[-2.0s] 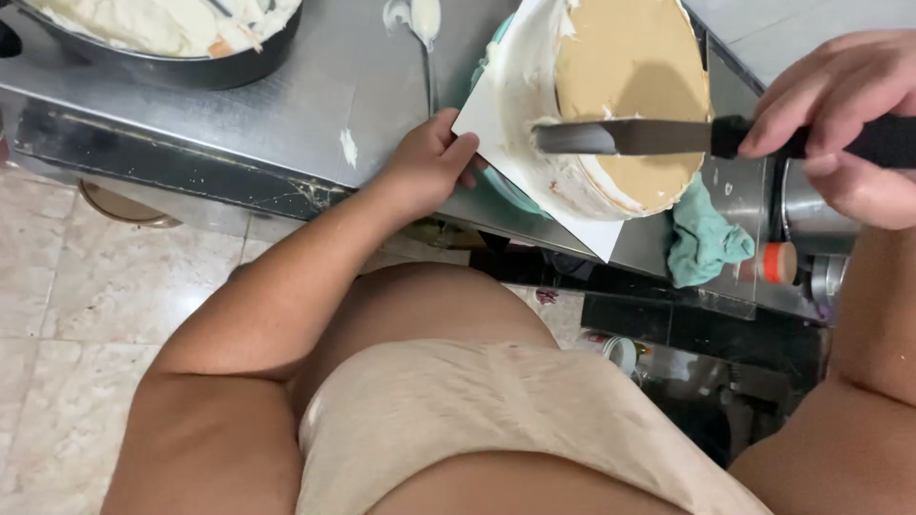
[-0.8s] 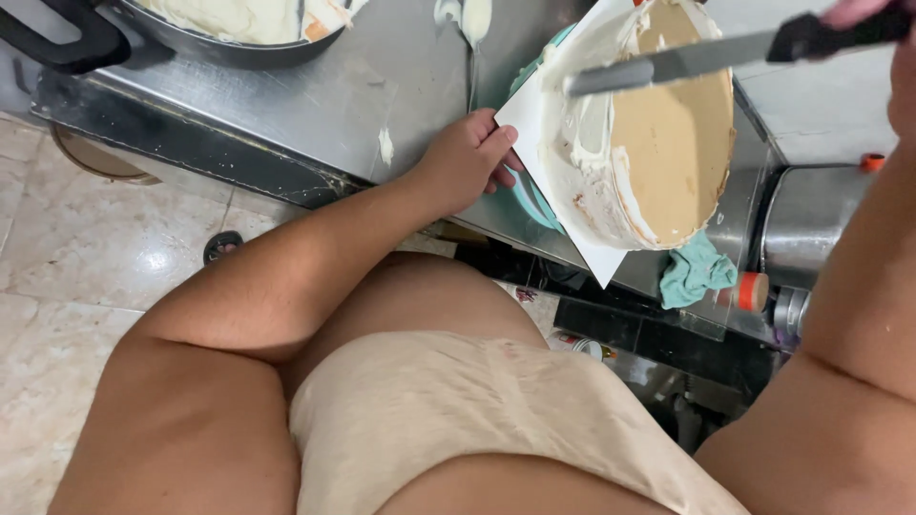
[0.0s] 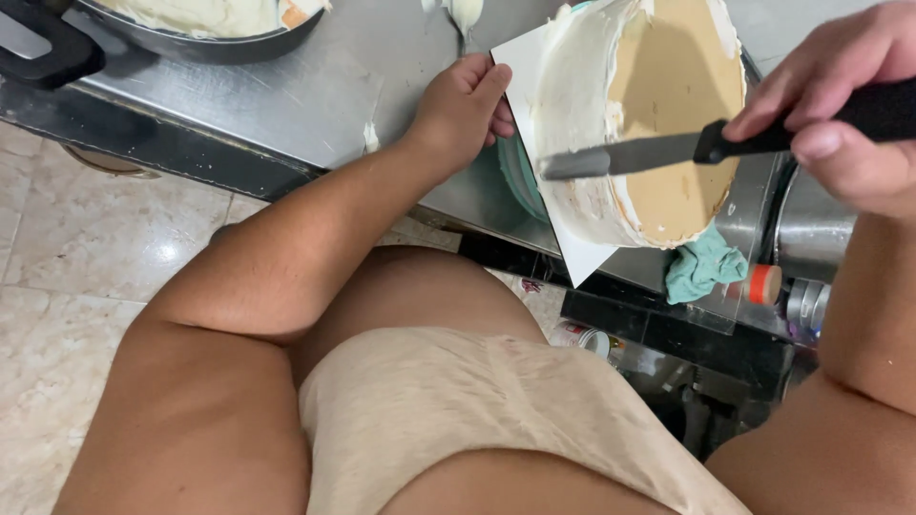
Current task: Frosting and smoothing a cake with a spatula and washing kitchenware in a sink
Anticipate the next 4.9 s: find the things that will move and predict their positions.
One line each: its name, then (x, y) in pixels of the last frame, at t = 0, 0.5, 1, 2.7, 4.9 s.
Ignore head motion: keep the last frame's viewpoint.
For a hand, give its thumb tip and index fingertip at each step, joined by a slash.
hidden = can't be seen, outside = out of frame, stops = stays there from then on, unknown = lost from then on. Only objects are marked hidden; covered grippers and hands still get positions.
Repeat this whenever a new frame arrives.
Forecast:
black-handled icing spatula: (716, 143) (706, 122) (741, 227) outside hidden
right hand: (795, 132)/(807, 109) (779, 131)/(798, 108) (837, 251)/(837, 230) outside unknown

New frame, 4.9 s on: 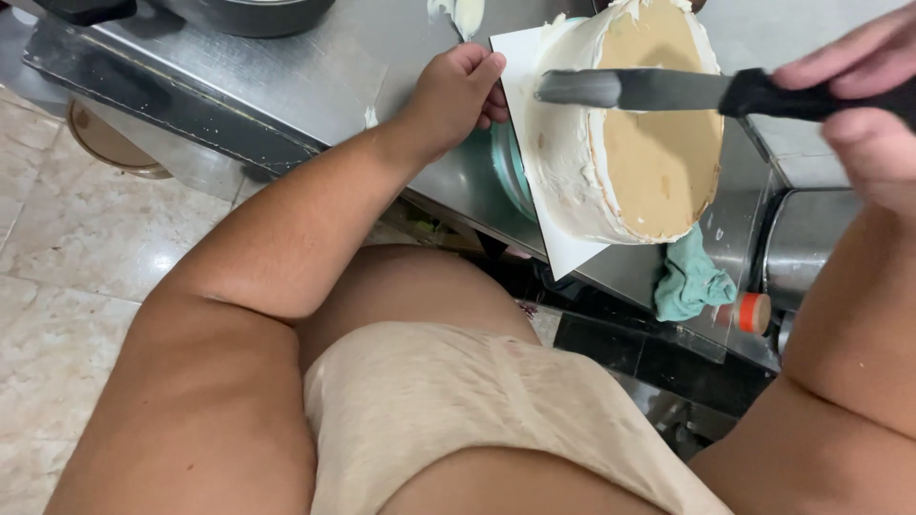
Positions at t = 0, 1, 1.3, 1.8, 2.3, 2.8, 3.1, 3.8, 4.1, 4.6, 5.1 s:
black-handled icing spatula: hidden (797, 221) (747, 30) outside outside (722, 146) (790, 310) (717, 231) (698, 178) (691, 108) (708, 186)
round frosted cake on white square board: (623, 126) (623, 127) (645, 119) (645, 119) (645, 119) (645, 119) (645, 119) (627, 139) stops
black two-handled pot of frosting: (236, 11) (236, 11) (236, 11) outside outside outside stops
teal cake turntable: (510, 169) (513, 160) (513, 160) (513, 160) (513, 160) (513, 160) (513, 160) (507, 148) (507, 139) (507, 139) (508, 132)
left hand: (497, 60)/(502, 86) (488, 80)/(497, 79) (420, 196)/(433, 133) (103, 11)/outside outside (31, 10)/outside (445, 222)/(459, 183) (540, 227)/(525, 219) (544, 226)/(523, 212) (543, 223)/(522, 209) (536, 215)/(522, 203)

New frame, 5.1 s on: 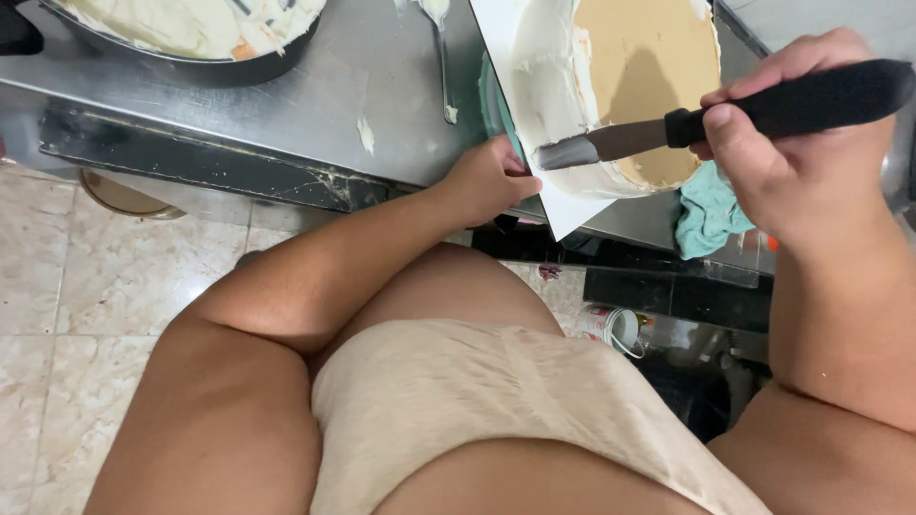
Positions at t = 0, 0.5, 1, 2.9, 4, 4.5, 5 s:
black-handled icing spatula: (701, 126) (709, 155) (720, 156) (803, 188) (710, 127) (771, 174) (681, 142)
round frosted cake on white square board: (613, 89) (613, 87) (626, 93) (634, 64) (613, 72) (618, 75) (628, 80)
teal cake turntable: (495, 107) (493, 99) (496, 79) (492, 118) (541, 182) (524, 172) (514, 130)
left hand: (539, 183)/(523, 174) (530, 174)/(521, 165) (510, 146)/(516, 130) (538, 190)/(515, 156) (523, 163)/(531, 159) (494, 129)/(492, 123) (372, 194)/(366, 141)
right hand: (712, 105)/(758, 85) (712, 146)/(745, 121) (720, 153)/(747, 126) (842, 183)/(864, 197) (702, 139)/(756, 95) (774, 171)/(796, 138) (794, 156)/(760, 154)

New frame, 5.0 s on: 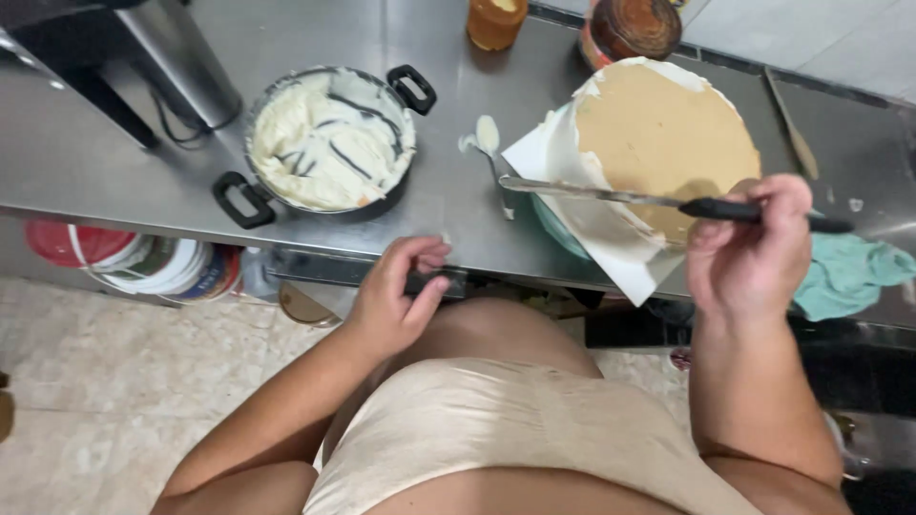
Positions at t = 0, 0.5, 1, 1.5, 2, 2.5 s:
black-handled icing spatula: (680, 205) (439, 206) (527, 279) (415, 181) (371, 143) (394, 137)
black two-handled pot of frosting: (332, 143) (337, 145) (332, 141) (348, 148) stops
left hand: (442, 276)/(438, 243) (291, 230)/(273, 218) (271, 208)/(233, 182) (274, 227)/(245, 196) (254, 210)/(231, 199) (253, 210)/(236, 201)
right hand: (780, 198)/(761, 201) (465, 230)/(481, 231) (545, 310)/(563, 311) (439, 190)/(468, 176) (389, 134)/(408, 129) (431, 129)/(439, 127)

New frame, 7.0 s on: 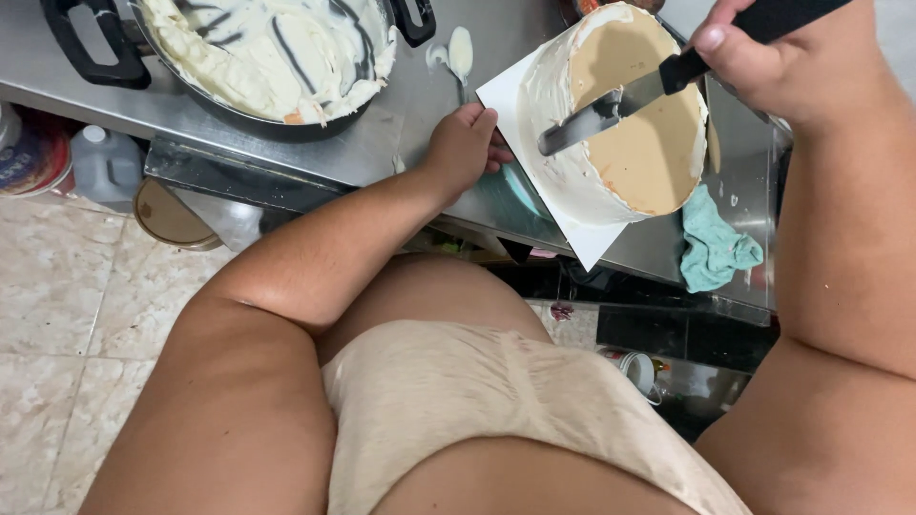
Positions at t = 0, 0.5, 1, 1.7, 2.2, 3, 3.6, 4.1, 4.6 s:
black-handled icing spatula: (680, 72) (715, 71) (681, 72) (653, 43) (709, 128) (754, 264) (703, 340) (499, 212) (426, 168)
round frosted cake on white square board: (613, 117) (611, 119) (611, 120) (608, 119) (607, 123) (625, 108) (658, 125) (655, 132) (655, 132)
black two-handled pot of frosting: (265, 50) (265, 50) (265, 50) (265, 50) (265, 50) (265, 50) (265, 50) (265, 50) (274, 19)
teal cake turntable: (522, 193) (522, 193) (519, 190) (515, 185) (504, 176) hidden hidden hidden (488, 126)
left hand: (490, 111)/(505, 125) (490, 108)/(505, 121) (488, 99)/(503, 111) (488, 89)/(502, 103) (485, 80)/(498, 95) (462, 76)/(469, 90) (467, 138)/(466, 144) (297, 198)/(262, 136) (177, 86)/(110, 46)
right hand: (703, 23)/(712, 39) (772, 4)/(737, 38) (706, 44)/(716, 49) outside/(706, 16) (735, 78)/(746, 91) (805, 324)/(792, 313) (744, 397)/(711, 387) (547, 268)/(545, 245) (460, 217)/(463, 208)

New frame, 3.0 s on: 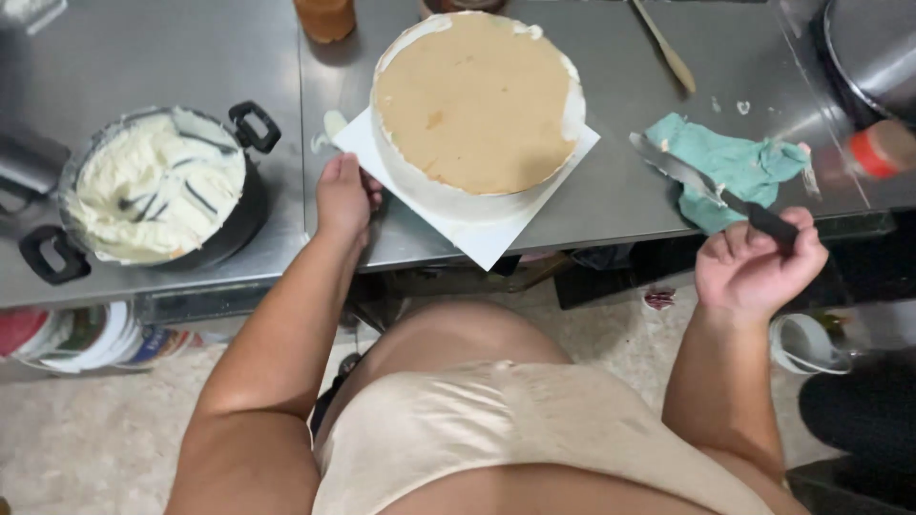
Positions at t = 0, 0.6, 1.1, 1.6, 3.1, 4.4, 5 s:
black-handled icing spatula: (716, 192) (722, 294) (411, 254) (348, 243) outside hidden outside
round frosted cake on white square board: (475, 117) (504, 118) (484, 131) (484, 131) (484, 131) hidden hidden
left hand: (350, 159)/(362, 165) (370, 205)/(374, 209) (211, 315)/(158, 285) (132, 270)/(91, 264) (449, 299)/(452, 273) outside outside
right hand: (811, 235)/(789, 229) (805, 347)/(759, 347) (474, 286)/(471, 265) (388, 271)/(392, 261) outside outside outside

